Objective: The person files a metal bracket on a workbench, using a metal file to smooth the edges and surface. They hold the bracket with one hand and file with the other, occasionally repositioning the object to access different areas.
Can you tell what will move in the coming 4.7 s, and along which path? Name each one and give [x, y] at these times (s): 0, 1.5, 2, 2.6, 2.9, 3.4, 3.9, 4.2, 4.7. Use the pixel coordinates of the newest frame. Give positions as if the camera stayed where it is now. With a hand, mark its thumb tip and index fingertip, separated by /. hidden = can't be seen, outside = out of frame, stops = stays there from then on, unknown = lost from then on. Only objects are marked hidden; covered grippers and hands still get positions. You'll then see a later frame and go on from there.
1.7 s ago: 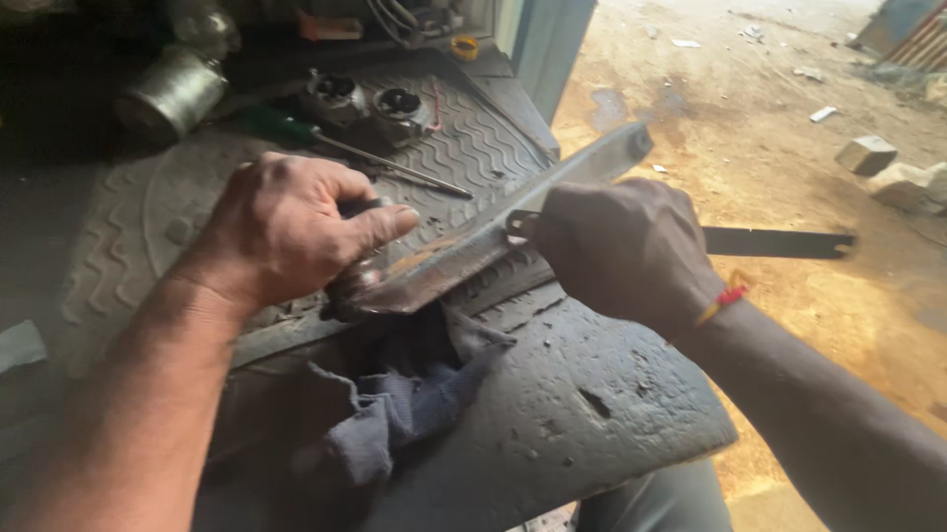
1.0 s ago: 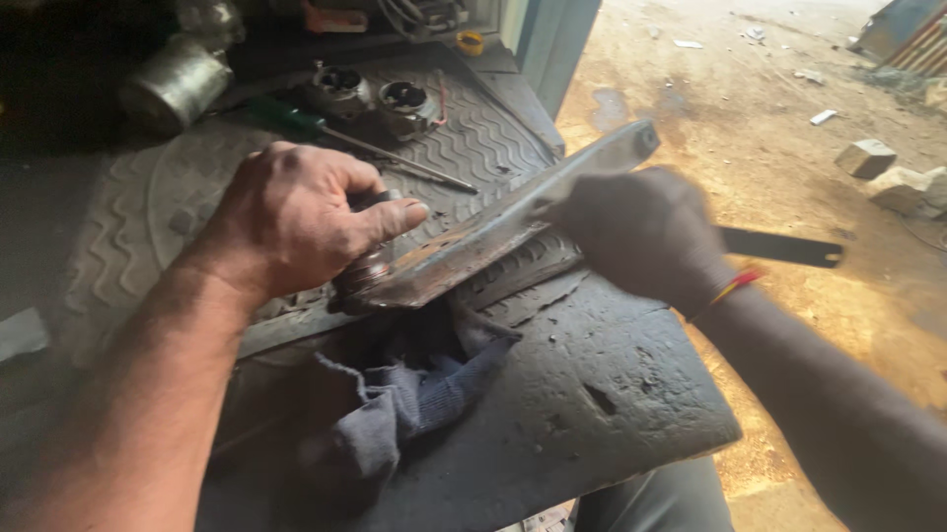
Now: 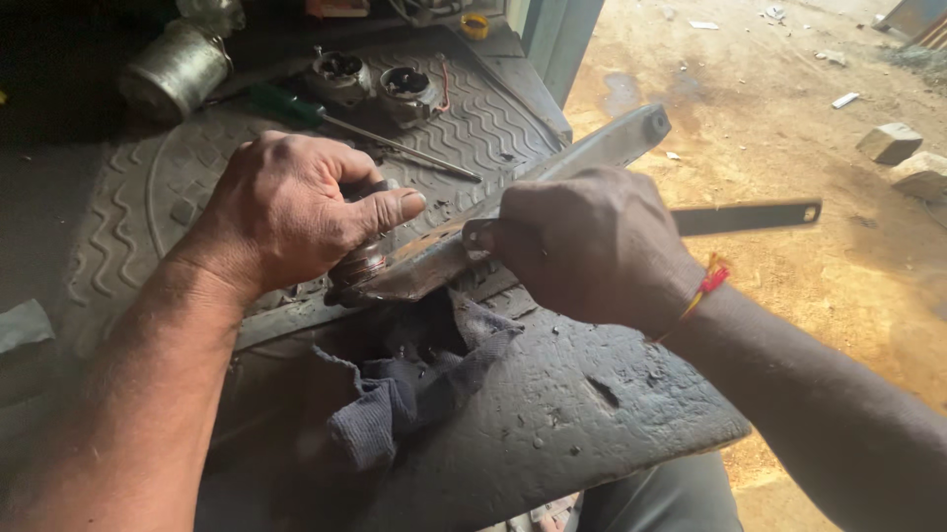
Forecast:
rusty metal bracket arm: [481, 222] [481, 234] [471, 231] [481, 221] [483, 228] [496, 221] [480, 209] [483, 210] [576, 162]
hacksaw blade: [688, 222] [736, 231] [736, 233] [670, 229] [746, 201] [690, 294] [615, 308] [556, 376] [556, 376]
grey cloth rag: [414, 381] [414, 381] [414, 381] [414, 381] [414, 381] [414, 381] [414, 381] [329, 351] [397, 221]
left hand: [416, 201]/[377, 213] [417, 205]/[380, 213] [414, 205]/[378, 216] [419, 206]/[383, 219] [417, 206]/[385, 211] [417, 194]/[375, 218] [401, 180]/[365, 203] [409, 185]/[367, 210] [368, 191]/[358, 216]
right hand: [493, 234]/[515, 243] [536, 206]/[542, 210] [537, 212]/[572, 219] [465, 259]/[496, 260] [538, 212]/[579, 216] [481, 344]/[520, 344] [450, 457]/[432, 391] [348, 454]/[292, 400] [420, 250]/[381, 224]

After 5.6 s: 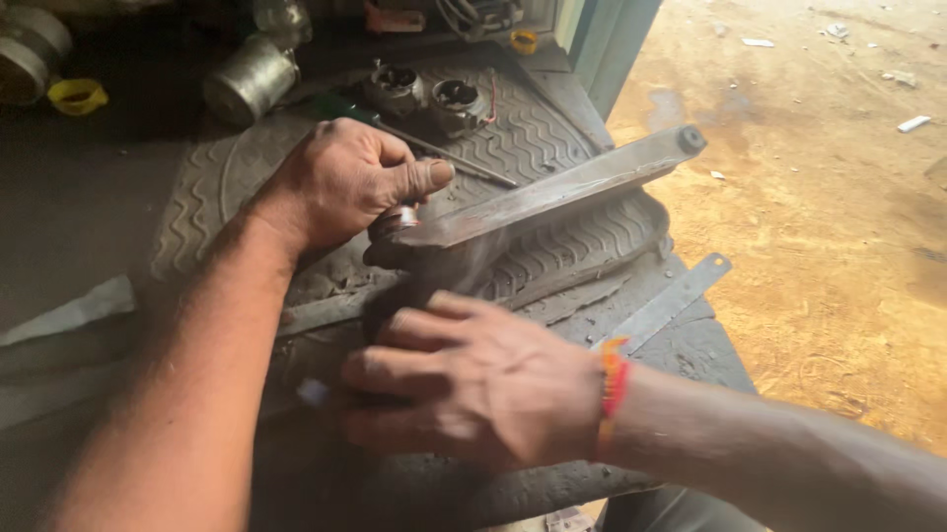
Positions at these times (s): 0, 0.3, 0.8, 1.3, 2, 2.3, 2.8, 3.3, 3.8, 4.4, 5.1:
rusty metal bracket arm: [536, 202] [530, 205] [528, 198] [489, 180] [493, 145] stops
grey cloth rag: [400, 307] [638, 241] [507, 271] [627, 294] [664, 250] [650, 255] [628, 262] [610, 279] [162, 311] [245, 263] [435, 214]
long flat grey strip: [318, 313] [318, 313] [318, 313] [318, 313] [318, 313] [350, 310] [329, 313] [128, 198] [183, 189] [184, 190] [196, 208]
left hand: [451, 171]/[415, 205] [449, 175]/[416, 202] [451, 170]/[418, 198] [368, 111]/[349, 153] [423, 159]/[400, 166] [327, 324]/[312, 292] [313, 329]/[289, 309] [125, 220]/[103, 201] [170, 201]/[151, 195] [169, 199]/[151, 190] [185, 212]/[165, 213]
right hand: [450, 443]/[365, 427] [639, 253]/[601, 264] [564, 267]/[526, 278] [675, 271]/[653, 258] [718, 252]/[723, 239] [702, 257]/[706, 249] [677, 273]/[669, 261] [669, 273]/[663, 255] [232, 375]/[136, 380] [302, 308]/[226, 317] [512, 219]/[426, 246]

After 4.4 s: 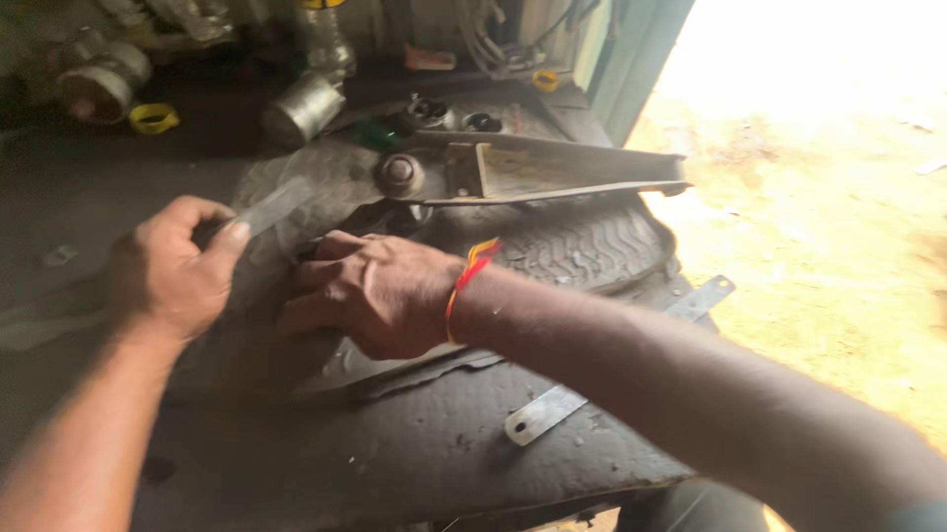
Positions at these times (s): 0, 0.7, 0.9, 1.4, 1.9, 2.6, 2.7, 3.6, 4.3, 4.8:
hacksaw blade: [570, 402] [570, 402] [570, 402] [570, 402] [570, 402] [570, 402] [604, 371] [374, 267] [425, 263] [409, 254]
grey cloth rag: [303, 281] [474, 242] [422, 291] [557, 239] [349, 361] [756, 270] [743, 282] [574, 341] [466, 306] [680, 225]
long flat grey strip: [259, 217] [264, 233] [273, 226] [262, 239] [272, 244] [229, 277] stops
left hand: [243, 225]/[227, 216] [253, 236]/[235, 237] [252, 240]/[237, 236] [249, 242]/[235, 238] [257, 247]/[240, 243] [528, 469]/[505, 426] [534, 455]/[507, 434] [241, 352]/[242, 354] [312, 345]/[295, 347] [299, 343]/[286, 339]
right hand: [353, 322]/[288, 327] [541, 247]/[465, 270] [477, 368]/[414, 331] [604, 245]/[544, 229] [464, 419]/[393, 441] [858, 305]/[827, 267] [842, 305]/[815, 265] [656, 352]/[583, 369] [535, 337]/[462, 329] [662, 263]/[643, 237]

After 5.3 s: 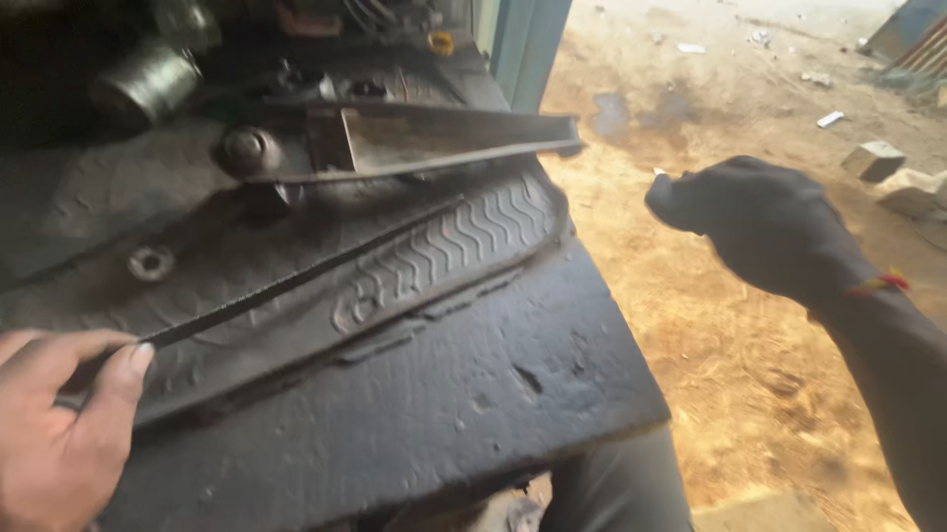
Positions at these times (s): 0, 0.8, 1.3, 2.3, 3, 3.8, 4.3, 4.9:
rusty metal bracket arm: [397, 142] [397, 142] [409, 138] [475, 241] [480, 232] stops
hacksaw blade: [303, 276] [495, 255] [646, 238] [689, 260] [739, 286] [654, 287] [685, 213] [675, 199]
grey cloth rag: [673, 199] outside [38, 158] stops
left hand: [142, 350]/[130, 351] [92, 350]/[92, 353] [252, 140]/[244, 114] [337, 135]/[326, 142] [384, 222]/[322, 262] [389, 196]/[338, 234] stops
right hand: [697, 203]/[654, 194] [100, 335]/outside [510, 241]/[510, 265] [574, 212]/[567, 214] [617, 252]/[598, 246] [548, 254]/[546, 259] [580, 215]/[558, 232] [573, 212]/[554, 214]

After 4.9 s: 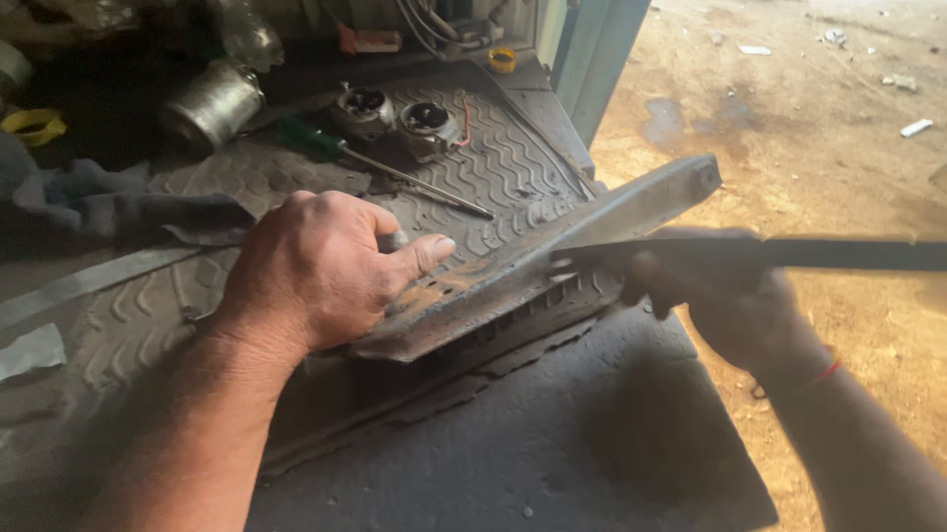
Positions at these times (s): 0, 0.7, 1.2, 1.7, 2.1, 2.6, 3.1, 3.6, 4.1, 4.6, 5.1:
rusty metal bracket arm: [525, 266] [529, 262] [528, 264] [531, 264] [526, 259] [529, 258] [514, 264] [445, 274] [436, 283] stops
hacksaw blade: [762, 253] [764, 246] [766, 215] [763, 244] [770, 215] [746, 311] [722, 412] [777, 406] [845, 415] [890, 308] [763, 334]
left hand: [441, 239]/[382, 276] [443, 240]/[382, 278] [446, 240]/[388, 275] [455, 245]/[396, 276] [439, 239]/[381, 271] [440, 237]/[377, 275] [430, 246]/[379, 276] [350, 253]/[300, 285] [334, 256]/[304, 269] [331, 255]/[306, 272] [326, 260]/[300, 281]
right hand: [645, 261]/[620, 260] [651, 266]/[629, 283] [658, 242]/[633, 251] [644, 277]/[617, 277] [667, 256]/[640, 271] [698, 347]/[669, 293] [653, 368]/[650, 317] [728, 344]/[747, 289] [777, 361]/[777, 341] [740, 240]/[753, 249] [654, 261]/[649, 230]

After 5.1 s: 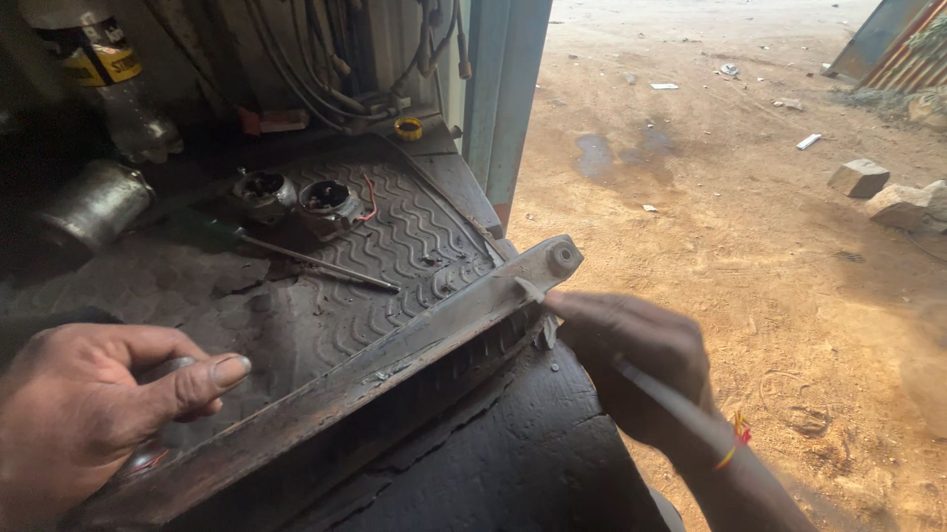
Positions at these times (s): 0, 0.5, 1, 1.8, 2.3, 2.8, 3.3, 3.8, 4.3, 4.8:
hacksaw blade: [673, 402] [668, 439] [689, 426] [682, 426] [522, 308] [649, 438] [651, 450] [671, 453] [615, 431] [674, 435]
right hand: [563, 334]/[551, 305] [564, 319]/[544, 304] [561, 300]/[552, 279] [558, 301]/[546, 284] [567, 324]/[538, 305] [564, 334]/[554, 304] [567, 354]/[549, 329] [566, 305]/[545, 292] [556, 346]/[554, 309] [563, 346]/[553, 323]

